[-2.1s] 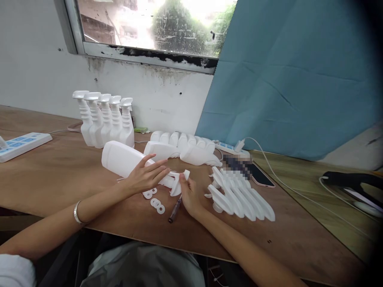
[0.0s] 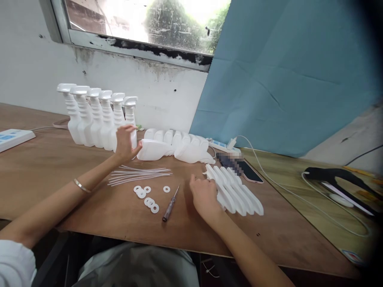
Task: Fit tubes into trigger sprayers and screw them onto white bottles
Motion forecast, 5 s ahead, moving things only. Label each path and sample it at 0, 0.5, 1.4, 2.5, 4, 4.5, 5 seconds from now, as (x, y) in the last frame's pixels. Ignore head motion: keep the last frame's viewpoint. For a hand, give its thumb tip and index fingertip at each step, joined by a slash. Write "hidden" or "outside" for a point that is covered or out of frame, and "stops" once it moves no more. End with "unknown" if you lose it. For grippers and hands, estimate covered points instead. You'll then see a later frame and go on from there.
white trigger sprayer head: (219, 198) (169, 173) (159, 180) (160, 181) stops
white ring gasket: (148, 202) (149, 201) (156, 171) hidden hidden hidden hidden
left hand: (143, 140)/(139, 129) (148, 208)/(156, 200) (155, 172)/(153, 170) (159, 186)/(159, 181) (161, 190)/(161, 184) (161, 188)/(159, 186) (154, 175)/(152, 170)
right hand: (202, 187)/(196, 183) (178, 172)/(180, 158) (163, 185)/(165, 183) (163, 186)/(164, 179) (164, 187)/(162, 177) (161, 189)/(161, 184) (162, 188)/(162, 183)

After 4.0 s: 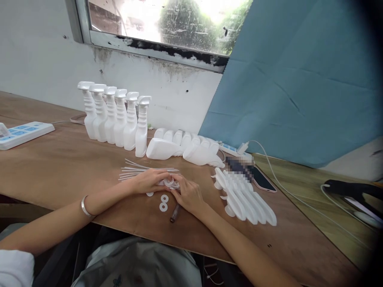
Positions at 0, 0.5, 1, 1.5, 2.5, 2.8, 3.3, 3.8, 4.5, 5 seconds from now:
thin plastic dip tube: hidden hidden hidden (150, 175) (164, 140) (162, 141) (157, 154) (156, 152) (157, 147) (156, 142)
left hand: (170, 190)/(170, 184) (170, 187)/(168, 186) (164, 174)/(162, 168) (144, 181)/(142, 181) (166, 163)/(169, 162) (166, 164)/(167, 162) (172, 177)/(170, 178) (170, 175)/(167, 176) (171, 176)/(168, 171) (171, 175)/(168, 173)
right hand: (172, 187)/(171, 176) (169, 188)/(170, 184) (170, 187)/(171, 183) (168, 190)/(169, 185) (168, 190)/(168, 186) (168, 190)/(169, 186) (168, 190)/(173, 179) stops

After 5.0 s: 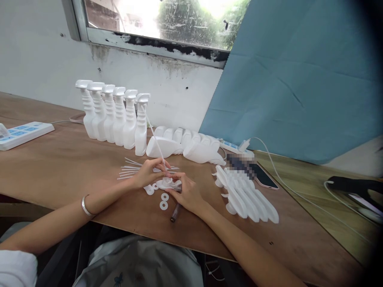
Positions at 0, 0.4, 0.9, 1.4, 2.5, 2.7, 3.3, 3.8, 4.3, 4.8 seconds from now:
white spray bottle with trigger head: (141, 128) (141, 128) (141, 128) (141, 128) (139, 125) (139, 125) (145, 121) stops
thin plastic dip tube: (155, 140) (166, 152) (176, 150) (171, 152) (170, 147) (170, 148) (169, 149) (170, 149) (168, 154) (167, 152)
left hand: (171, 174)/(167, 171) (173, 177)/(168, 176) (171, 179)/(170, 177) (160, 155)/(158, 155) (143, 141)/(131, 141) (142, 140)/(131, 140) (158, 148)/(154, 147) (165, 129)/(159, 125) (154, 147)/(152, 141) (145, 149)/(146, 142)

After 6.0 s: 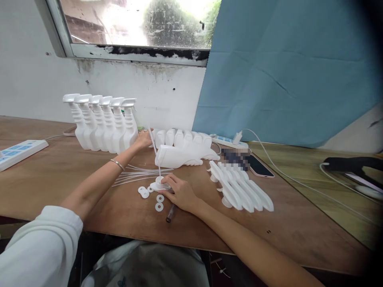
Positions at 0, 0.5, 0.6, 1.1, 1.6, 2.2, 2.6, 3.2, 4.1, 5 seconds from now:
white trigger sprayer head: (160, 186) (169, 175) (172, 171) (171, 176) (170, 176) (171, 175) (175, 171) (180, 175) (182, 172) (184, 172)
thin plastic dip tube: (156, 151) (152, 147) (151, 146) (148, 141) (146, 146) (146, 146) (150, 154) hidden hidden hidden
white plastic bottle: (151, 136) (148, 136) (143, 131) (91, 116) (82, 122) (75, 125) (103, 139) (138, 153) (140, 155) (142, 158)
left hand: (154, 140)/(153, 131) (148, 138)/(145, 131) (141, 133)/(138, 124) (50, 110)/(55, 103) (35, 112)/(41, 105) (28, 116)/(33, 107) (72, 121)/(77, 116) (116, 136)/(120, 134) (117, 138)/(122, 137) (122, 142)/(126, 140)
right hand: (160, 191)/(161, 184) (168, 180)/(173, 169) (171, 176)/(177, 167) (171, 178)/(170, 171) (171, 178)/(169, 172) (172, 178)/(170, 170) (175, 174)/(180, 163) (177, 177)/(180, 168) (176, 176)/(181, 165) (174, 175)/(182, 167)

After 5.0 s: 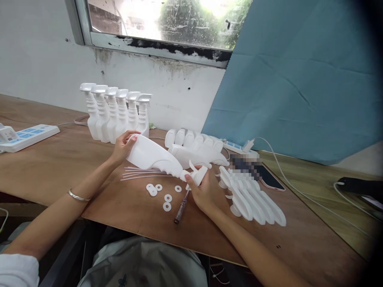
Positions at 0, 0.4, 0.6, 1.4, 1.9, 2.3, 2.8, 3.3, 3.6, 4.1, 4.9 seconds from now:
white trigger sprayer head: (197, 175) (198, 174) (197, 174) (198, 173) (197, 173) (197, 173) (196, 176) (197, 165) (161, 91) (155, 101) (158, 100)
white plastic bottle: (153, 155) (153, 155) (153, 155) (154, 154) (154, 154) (155, 154) (142, 159) (147, 152) (153, 131) (153, 135) (156, 133)
left hand: (136, 137)/(140, 135) (137, 137)/(140, 135) (136, 137)/(139, 135) (135, 137)/(138, 133) (136, 137)/(140, 135) (138, 140)/(139, 131) (178, 169)/(183, 169) (152, 159)/(164, 147) (158, 134)/(154, 118) (158, 135)/(152, 116) (162, 139)/(154, 123)
right hand: (186, 177)/(194, 169) (185, 176)/(195, 168) (183, 176)/(192, 166) (184, 175)/(187, 171) (185, 173)/(187, 170) (186, 172)/(187, 170) (180, 177)/(182, 175) (198, 171)/(187, 166) (197, 168)/(192, 168) (190, 171)/(189, 172) (217, 171)/(216, 167)

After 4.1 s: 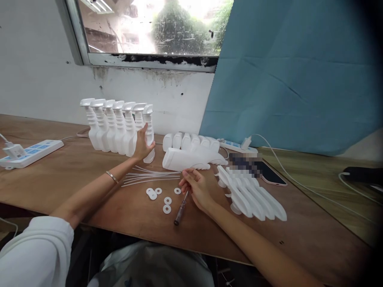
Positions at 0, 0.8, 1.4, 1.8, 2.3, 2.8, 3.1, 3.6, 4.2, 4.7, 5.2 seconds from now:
white trigger sprayer head: (227, 181) (232, 180) (211, 166) (182, 174) (180, 172) (180, 175) (180, 174) (176, 181) (173, 184) (174, 184) (177, 182)
white ring gasket: (177, 191) (177, 191) (177, 191) (172, 172) (172, 171) (174, 174) hidden hidden hidden hidden hidden
left hand: (154, 141)/(147, 123) (158, 143)/(150, 130) (176, 195)/(179, 191) (173, 174)/(172, 173) (172, 171)/(171, 170) (173, 174)/(175, 170) (175, 182)/(173, 172) (175, 187)/(173, 177) (175, 192)/(176, 184) (174, 190)/(177, 185) (173, 186)/(175, 184)
right hand: (184, 171)/(185, 173) (213, 170)/(212, 166) (204, 175)/(199, 164) (185, 176)/(184, 171) (184, 178)/(187, 171) (183, 181)/(188, 173) (181, 180)/(188, 169) (179, 184)/(178, 175) (178, 189)/(174, 181) (177, 190)/(175, 184) (177, 186)/(178, 174)

